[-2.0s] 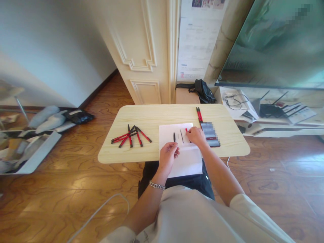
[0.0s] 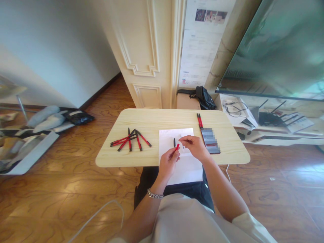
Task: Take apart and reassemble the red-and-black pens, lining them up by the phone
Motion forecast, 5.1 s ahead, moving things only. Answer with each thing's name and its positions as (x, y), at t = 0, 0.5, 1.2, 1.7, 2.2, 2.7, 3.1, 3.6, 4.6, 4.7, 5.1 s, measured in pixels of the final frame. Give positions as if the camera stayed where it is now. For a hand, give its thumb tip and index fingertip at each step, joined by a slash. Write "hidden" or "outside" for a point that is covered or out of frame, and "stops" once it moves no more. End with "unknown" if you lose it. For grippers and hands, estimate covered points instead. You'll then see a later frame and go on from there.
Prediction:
right hand: (183, 143)/(180, 141) (183, 143)/(180, 141) (181, 144)/(179, 142) (183, 140)/(183, 141) (183, 138)/(184, 140) (183, 136)/(183, 135) (181, 142)/(180, 144) (181, 144)/(180, 146) (181, 139)/(180, 140) (181, 138)/(180, 138) (184, 132)/(183, 131)

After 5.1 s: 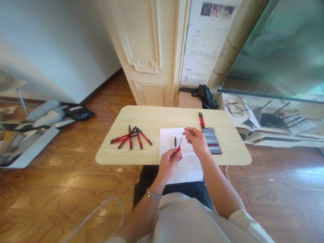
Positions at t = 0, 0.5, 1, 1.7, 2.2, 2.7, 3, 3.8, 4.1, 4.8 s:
black pen tip section: (175, 142) (175, 142) (175, 142) (175, 139) (185, 130) (183, 132) (183, 132) (184, 133) (181, 139) (181, 142)
right hand: (186, 132)/(185, 130) (183, 134)/(182, 132) (182, 138)/(181, 137) (174, 141)/(177, 142) (187, 128)/(186, 126) (185, 130)/(184, 129) (185, 130)/(184, 129) (186, 131)/(185, 130) (182, 136)/(182, 135) (184, 141)/(182, 140)

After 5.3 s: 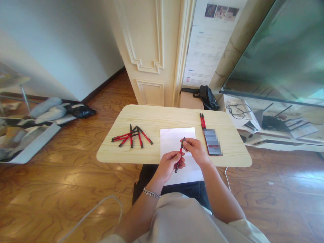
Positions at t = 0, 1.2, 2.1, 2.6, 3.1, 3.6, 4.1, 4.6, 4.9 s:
red-and-black pen (barrel): (180, 155) (180, 155) (181, 153) (181, 152) (179, 145) (185, 142) (196, 139) stops
black pen tip section: (183, 143) (183, 144) (184, 145) (183, 146) (176, 135) (175, 144) (189, 145) stops
left hand: (182, 154)/(185, 155) (183, 154)/(184, 154) (185, 156)/(184, 156) (185, 155)/(184, 155) (182, 145)/(181, 143) (185, 146)/(185, 142) (177, 149)/(175, 145) (177, 149)/(176, 146) (173, 145)/(174, 141)
right hand: (185, 143)/(181, 142) (186, 140)/(182, 140) (183, 141)/(185, 146) (185, 140)/(183, 145) (189, 142)/(185, 142) (198, 137)/(194, 138) (206, 129)/(202, 133) stops

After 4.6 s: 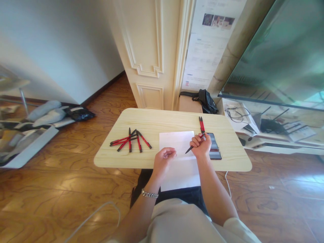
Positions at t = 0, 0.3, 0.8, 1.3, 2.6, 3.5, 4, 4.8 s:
red-and-black pen (barrel): (195, 143) (195, 143) (189, 130) (187, 132) (192, 135) (191, 142) (186, 146) (207, 123)
black pen tip section: (189, 150) (189, 149) (181, 132) (178, 133) (186, 141) (183, 146) (181, 137) (205, 117)
left hand: (176, 153)/(175, 150) (172, 149)/(173, 145) (172, 143)/(172, 137) (172, 143)/(173, 137) (172, 142)/(174, 137) (189, 152)/(189, 148) (187, 144)/(188, 144) (180, 146)/(180, 143)
right hand: (205, 133)/(202, 136) (204, 132)/(201, 135) (200, 123)/(190, 129) (180, 130)/(179, 132) (194, 128)/(191, 128) (205, 133)/(201, 133) (191, 153)/(190, 152) (207, 124)/(207, 124)

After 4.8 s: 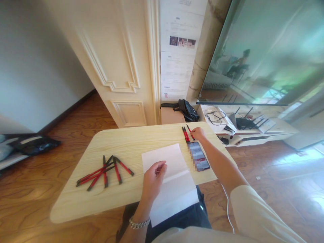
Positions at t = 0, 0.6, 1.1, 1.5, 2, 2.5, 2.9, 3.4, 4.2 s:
red-and-black pen (barrel): (93, 173) (93, 173) (93, 173) (91, 178) (91, 179) (162, 170) (167, 173) (167, 173) (169, 171)
black pen tip section: hidden hidden hidden hidden hidden (159, 157) (165, 161) stops
left hand: (166, 167)/(166, 162) (160, 170)/(160, 166) (125, 175)/(125, 172) (95, 180)/(98, 176) (95, 179)/(96, 177) (164, 168)/(162, 167) (167, 170)/(167, 172) (154, 179)/(154, 179) (155, 177)/(156, 178)
right hand: (191, 134)/(191, 134) (189, 135)/(190, 136) (189, 133)/(191, 134) (184, 149)/(185, 148) (184, 154)/(185, 154) (176, 159)/(175, 160) (178, 162)/(177, 163) (174, 165)/(173, 165) (165, 163)/(168, 166)

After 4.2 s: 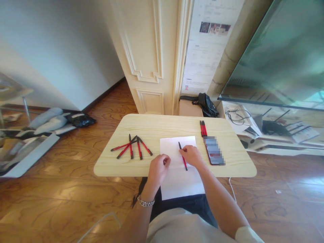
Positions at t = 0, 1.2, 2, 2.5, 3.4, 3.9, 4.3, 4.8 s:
red-and-black pen (barrel): (183, 157) (181, 156) (179, 164) (179, 164) (179, 165) (179, 165) (179, 167) (171, 171)
left hand: (171, 159)/(171, 161) (181, 157)/(182, 165) (182, 159)/(184, 160) (181, 159)/(183, 159) (181, 160)/(183, 158) (181, 160)/(182, 155) (182, 162)/(183, 157) (174, 164)/(175, 159)
right hand: (180, 150)/(182, 153) (183, 143)/(178, 147) (181, 146)/(179, 148) (183, 145)/(178, 147) (180, 146)/(178, 148) (181, 146)/(177, 147) (181, 143)/(179, 143) (175, 149)/(176, 148)

